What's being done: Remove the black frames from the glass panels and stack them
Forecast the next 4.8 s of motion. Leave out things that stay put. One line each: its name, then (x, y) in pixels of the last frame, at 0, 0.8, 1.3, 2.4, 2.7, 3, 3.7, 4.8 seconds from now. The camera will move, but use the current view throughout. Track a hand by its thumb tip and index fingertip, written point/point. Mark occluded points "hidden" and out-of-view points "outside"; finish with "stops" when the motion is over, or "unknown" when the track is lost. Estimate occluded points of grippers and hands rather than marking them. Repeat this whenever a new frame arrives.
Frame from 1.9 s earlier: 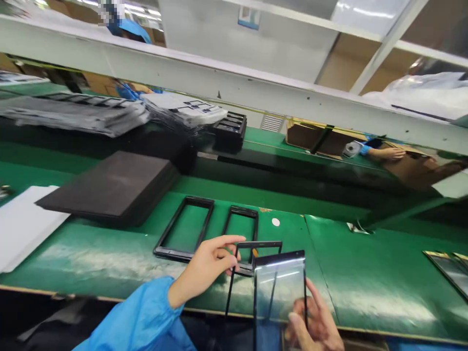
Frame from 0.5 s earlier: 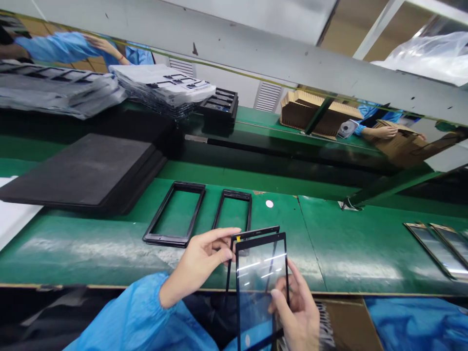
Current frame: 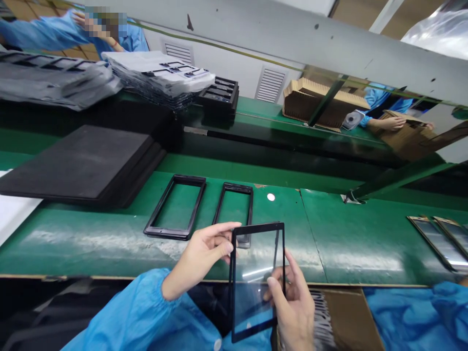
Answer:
black-bordered glass panel: (258, 281) (261, 287) (262, 286) (258, 278) (258, 276) (254, 288) (254, 301) (248, 282)
thin black frame: (256, 277) (250, 267) (253, 270) (257, 275) (257, 274) (254, 288) (254, 301) (248, 282)
left hand: (237, 242)/(240, 224) (233, 238)/(238, 225) (233, 239)/(239, 223) (237, 238)/(240, 220) (238, 238)/(240, 221) (239, 249)/(243, 233) (247, 272)/(261, 242) (248, 251)/(257, 245)
right hand: (271, 274)/(286, 251) (273, 282)/(290, 258) (274, 283)/(289, 259) (270, 273)/(285, 249) (271, 276)/(284, 252) (295, 255)/(290, 238) (268, 256)/(261, 250) (286, 268)/(284, 260)

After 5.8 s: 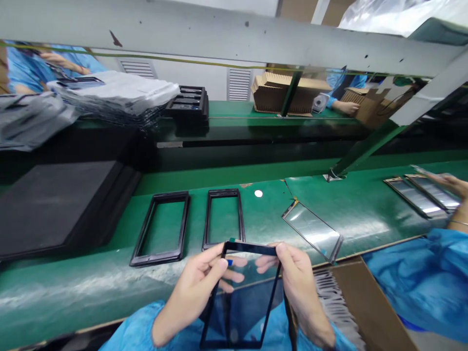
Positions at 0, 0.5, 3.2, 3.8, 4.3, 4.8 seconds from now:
black-bordered glass panel: (243, 294) (245, 288) (16, 219) stops
thin black frame: (243, 294) (245, 288) (16, 221) stops
black-bordered glass panel: (312, 230) (312, 230) hidden (263, 277) stops
thin black frame: (224, 218) (224, 218) (229, 222) (255, 257) (259, 272) (261, 272)
left hand: (229, 256)/(235, 246) (234, 266)/(236, 238) (215, 196)/(218, 186) (231, 241)/(234, 223) (233, 245)/(235, 224) (233, 246)/(233, 226)
right hand: (273, 242)/(262, 251) (273, 240)/(264, 237) unknown

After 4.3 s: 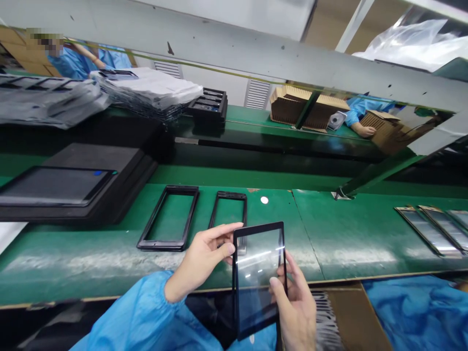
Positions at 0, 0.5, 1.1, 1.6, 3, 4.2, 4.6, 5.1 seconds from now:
black-bordered glass panel: (260, 278) (261, 278) (259, 274) (257, 290) (257, 275) (253, 294) (259, 293) (253, 274)
thin black frame: (258, 276) (259, 276) (258, 274) (254, 292) (250, 277) (248, 297) (252, 295) (250, 276)
left hand: (239, 244)/(243, 224) (238, 245)/(240, 226) (237, 243)/(239, 224) (237, 257)/(243, 239) (232, 248)/(227, 232) (246, 257)/(249, 249) (246, 275)/(255, 241) (232, 247)/(228, 236)
right hand: (273, 276)/(285, 255) (273, 278)/(284, 258) (269, 278)/(282, 257) (290, 257)/(285, 242) (302, 263)/(290, 258) (288, 255)/(275, 261) (268, 260)/(258, 268) (301, 264)/(291, 251)

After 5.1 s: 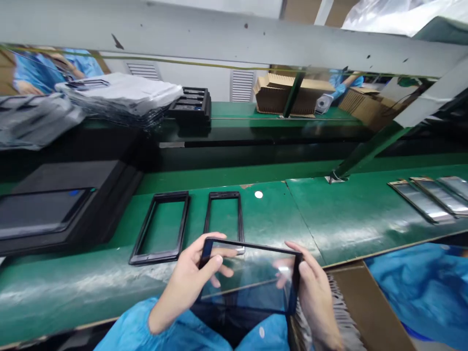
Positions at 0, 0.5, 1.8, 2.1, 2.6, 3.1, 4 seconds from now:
black-bordered glass panel: (249, 277) (245, 289) (262, 255) (261, 257) (250, 271) (264, 249) (259, 272)
thin black frame: (249, 277) (245, 289) (262, 255) (261, 257) (250, 271) (264, 248) (259, 272)
left hand: (225, 252)/(222, 239) (232, 253)/(240, 249) (242, 296)/(246, 245) (242, 301)/(246, 246) (237, 253)/(241, 221) (225, 254)/(232, 245) (241, 253)/(253, 244)
right hand: (299, 257)/(288, 244) (292, 265)/(286, 249) (275, 250)/(290, 229) (273, 253)/(289, 231) (264, 262)/(275, 235) (271, 258)/(272, 241) (253, 284)/(254, 271)

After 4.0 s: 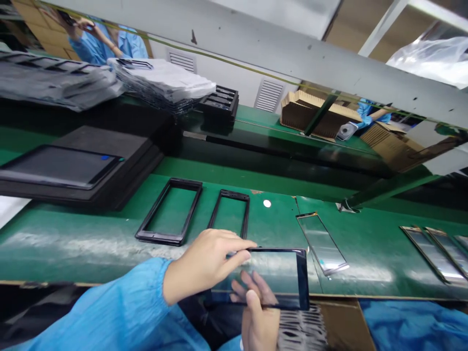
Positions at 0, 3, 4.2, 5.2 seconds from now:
black-bordered glass panel: (260, 278) (103, 139) stops
thin black frame: (260, 278) (103, 140) stops
black-bordered glass panel: (322, 244) hidden (249, 274) (249, 278)
thin black frame: (227, 218) (217, 218) (248, 257) (247, 275)
left hand: (247, 254)/(259, 249) (219, 188)/(217, 184) (230, 235)/(235, 220) (230, 242)/(237, 225)

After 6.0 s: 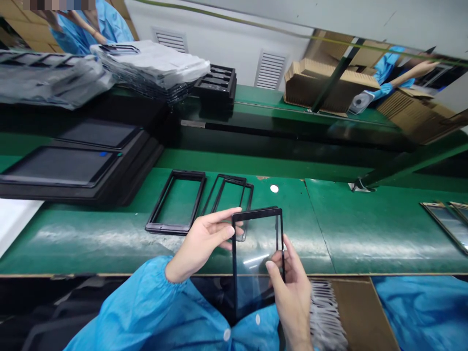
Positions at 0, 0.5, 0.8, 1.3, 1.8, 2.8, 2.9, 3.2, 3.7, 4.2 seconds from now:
black-bordered glass panel: (258, 265) (254, 280) (254, 278) (256, 267) (253, 267) (254, 285) (252, 278) (252, 286) (259, 301) (263, 271)
thin black frame: (257, 262) (254, 280) (254, 278) (256, 267) (253, 267) (254, 285) (252, 278) (252, 286) (259, 301) (263, 271)
left hand: (238, 227)/(240, 208) (236, 244)/(243, 227) (235, 242)/(243, 228) (242, 237)/(244, 228) (236, 233)/(231, 224) (257, 255)/(270, 248) (250, 243)/(256, 236) (250, 245)/(252, 234) (251, 266)/(264, 240) (239, 241)/(238, 228)
right hand: (269, 261)/(283, 238) (288, 239)/(281, 230) (284, 242)/(278, 237) (301, 250)/(287, 251) (305, 252)/(294, 261) (284, 259)/(270, 241) (294, 251)/(277, 244) (294, 247)/(276, 252) (273, 256)/(263, 271) (311, 255)/(299, 240)

